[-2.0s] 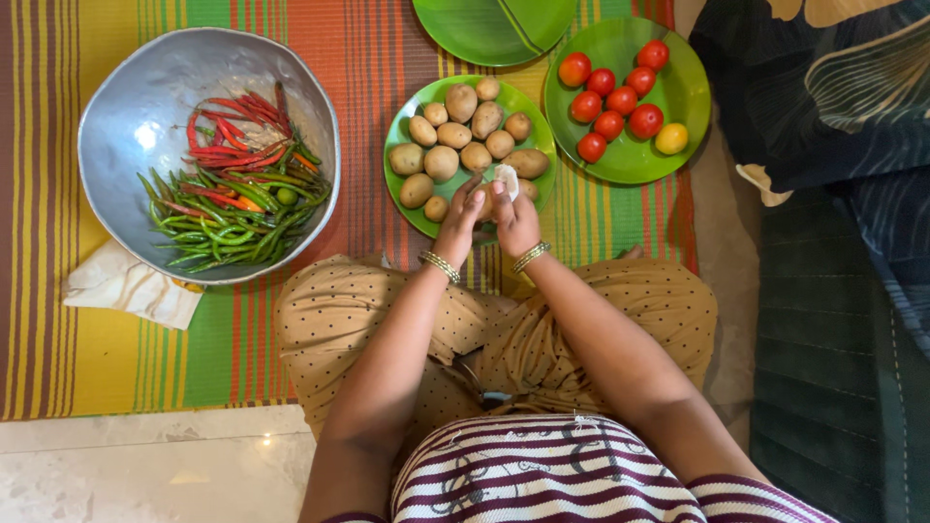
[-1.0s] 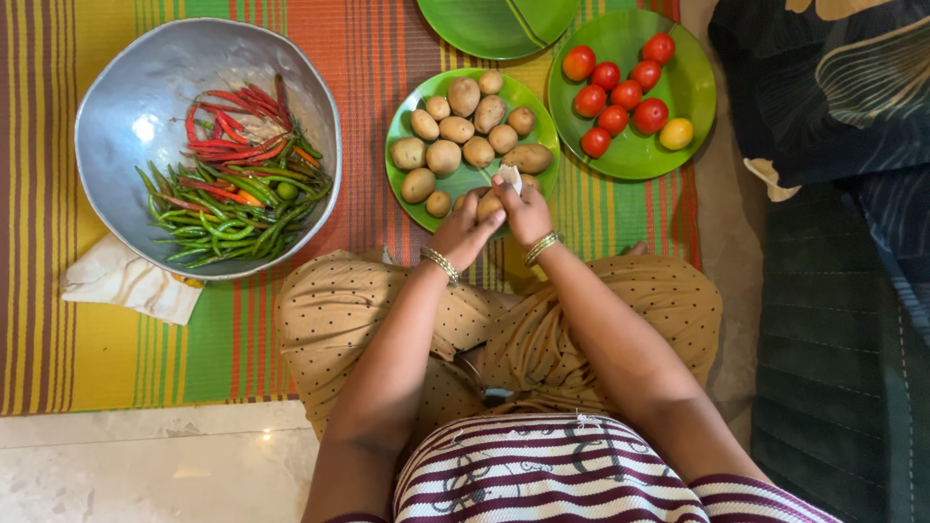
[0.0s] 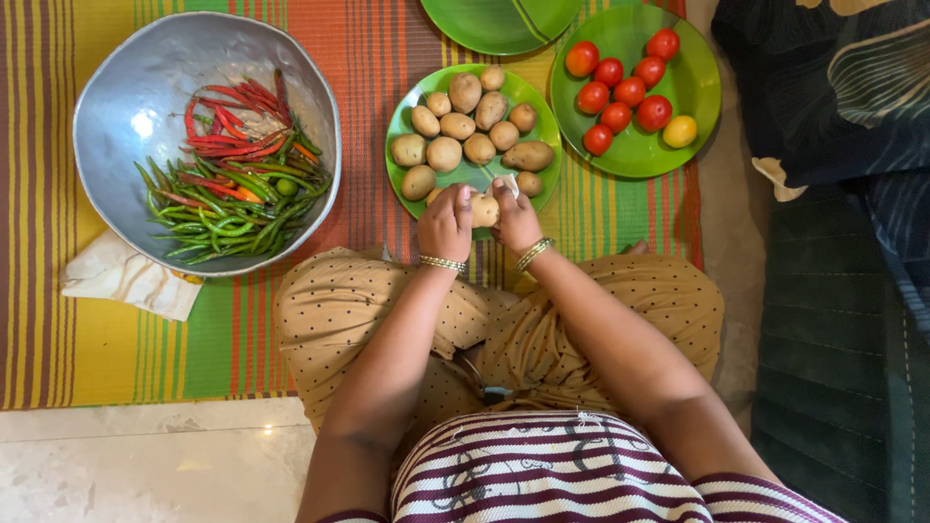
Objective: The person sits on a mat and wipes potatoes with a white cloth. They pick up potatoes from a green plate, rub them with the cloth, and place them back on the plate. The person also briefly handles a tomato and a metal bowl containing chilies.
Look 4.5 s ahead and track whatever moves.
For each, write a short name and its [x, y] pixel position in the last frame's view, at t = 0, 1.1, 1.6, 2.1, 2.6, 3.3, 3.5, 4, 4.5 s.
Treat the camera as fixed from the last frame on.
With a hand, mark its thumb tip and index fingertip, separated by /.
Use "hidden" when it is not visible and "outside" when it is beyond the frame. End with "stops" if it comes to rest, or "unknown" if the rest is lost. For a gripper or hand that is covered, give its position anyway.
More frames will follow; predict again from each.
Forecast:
small white wiping cloth: [506, 186] [487, 191] [475, 208] [479, 216] [486, 245] [503, 265] [506, 257] [512, 218] [496, 212]
pale oval potato: [482, 211] [458, 201] [466, 220] [473, 238] [480, 255] [489, 265] [495, 263] [476, 227] [463, 208]
left hand: [465, 189]/[473, 192] [456, 173]/[441, 183] [460, 181]/[454, 200] [478, 206]/[470, 214] [474, 225]/[473, 222] [478, 223]/[483, 235] [486, 229]/[487, 239] [476, 216]/[459, 193] [460, 210]/[457, 187]
right hand: [501, 183]/[492, 200] [481, 203]/[472, 192] [463, 242]/[473, 190] [459, 245]/[467, 221] [467, 281]/[472, 270] [496, 232]/[491, 251] [507, 221]/[497, 243] [512, 198]/[509, 224] [488, 203]/[486, 215]

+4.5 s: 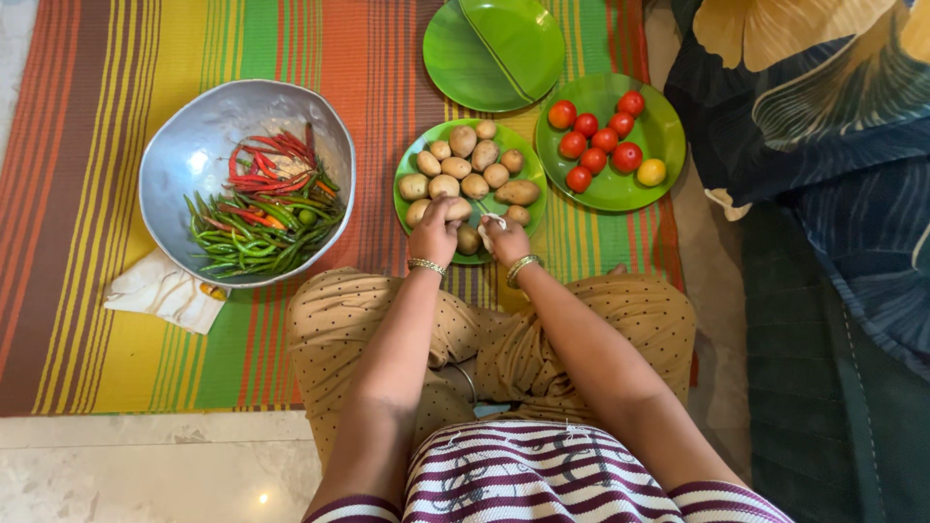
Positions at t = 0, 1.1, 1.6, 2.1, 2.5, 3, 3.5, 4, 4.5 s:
small white wiping cloth: [491, 227] [492, 230] [494, 229] [499, 231] [498, 235] [487, 241] [518, 212] [514, 213] [504, 225]
medium round potato: [492, 222] [492, 222] [492, 222] [492, 222] [491, 232] [481, 243] stops
small round potato: [517, 215] [517, 215] [517, 215] [517, 215] [517, 215] [517, 215] [513, 215] [509, 218] [499, 231]
left hand: [458, 222]/[455, 201] [461, 219]/[446, 199] [456, 221]/[441, 199] [481, 251]/[465, 215] [477, 259]/[462, 223] [479, 259]/[474, 222] [490, 265]/[486, 228] stops
right hand: [483, 218]/[482, 230] [478, 230]/[493, 209] [483, 232]/[493, 214] [490, 240]/[501, 214] [493, 249]/[506, 221] [483, 259]/[495, 231] [520, 227]/[527, 201] [511, 230]/[524, 206] [497, 242]/[520, 227]

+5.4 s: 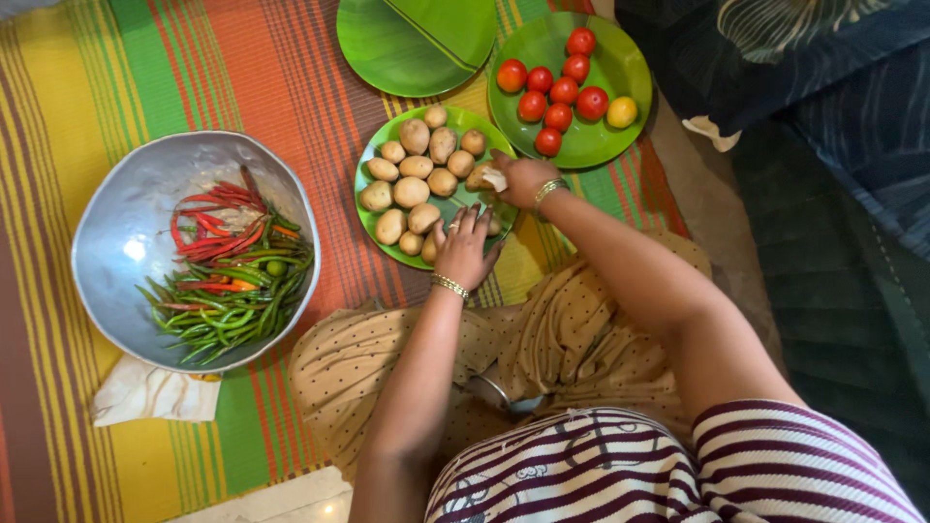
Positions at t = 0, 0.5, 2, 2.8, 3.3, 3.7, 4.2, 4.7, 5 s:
small white wiping cloth: [494, 179] [495, 176] [503, 159] [512, 215] [503, 210] [446, 205] [344, 156] [336, 112] [313, 82]
large oblong potato: [481, 177] [482, 179] [489, 153] [490, 156] [490, 156] [490, 156] [490, 156] [490, 156] [296, 87]
green plate of potatoes: [436, 186] [436, 186] [436, 186] [436, 186] [429, 192] [375, 177] [276, 120] [240, 89] [235, 94]
metal bowl of chilies: [196, 251] [196, 251] [196, 251] [196, 251] [173, 267] [170, 265] [176, 267] stops
left hand: [502, 244]/[488, 208] [498, 246]/[491, 214] [491, 239]/[484, 203] [307, 262]/[253, 255] [300, 237]/[282, 221] [295, 228]/[277, 217] [306, 218]/[272, 207] [313, 225]/[286, 203] [318, 227]/[287, 206]
right hand: [496, 195]/[493, 153] [502, 195]/[501, 164] [509, 169]/[504, 130] [504, 220]/[509, 227] [492, 223]/[492, 226] [434, 219]/[438, 221] [328, 168]/[333, 168] [327, 127]/[342, 115] [313, 93]/[311, 69]

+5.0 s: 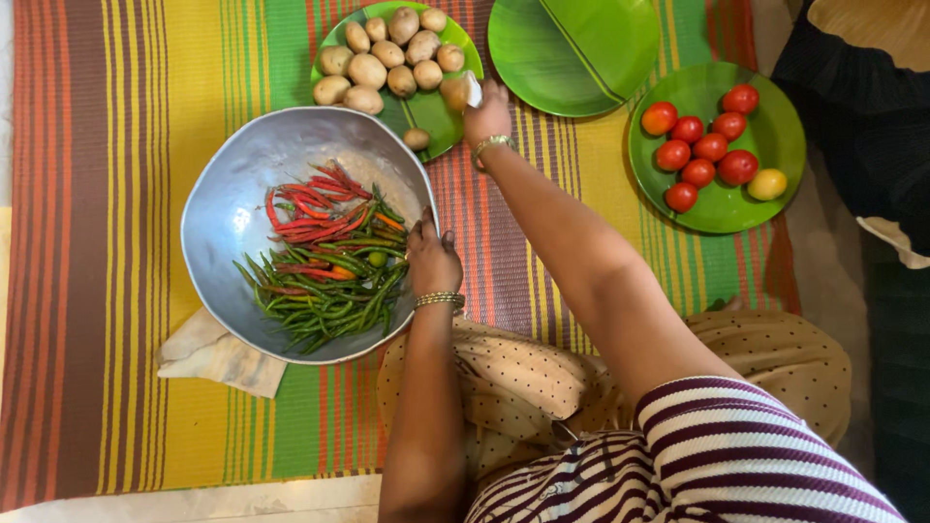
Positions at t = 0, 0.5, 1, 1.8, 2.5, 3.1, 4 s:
small white wiping cloth: [472, 92] [539, 117] [550, 163] [566, 303] [758, 184] [733, 153] [656, 130]
green plate of potatoes: [397, 83] [397, 83] [397, 83] [397, 83] [398, 79] [412, 85] [451, 109]
empty green plate: [574, 41] [574, 45] [567, 87] [556, 246] [568, 226] stops
green plate of tomatoes: [716, 147] [716, 147] [716, 147] [716, 147] [707, 147] [689, 114] [626, 77]
left hand: [448, 233]/[424, 206] [450, 231]/[424, 206] [447, 231]/[426, 208] [459, 250]/[442, 204] [497, 144]/[478, 102] [531, 134]/[483, 100] [587, 146]/[534, 115]
right hand: [469, 101]/[475, 79] [547, 132]/[546, 109] [554, 167]/[563, 167] [567, 314]/[570, 292] [751, 189]/[753, 209] [731, 158]/[755, 171] [645, 142]/[697, 130]

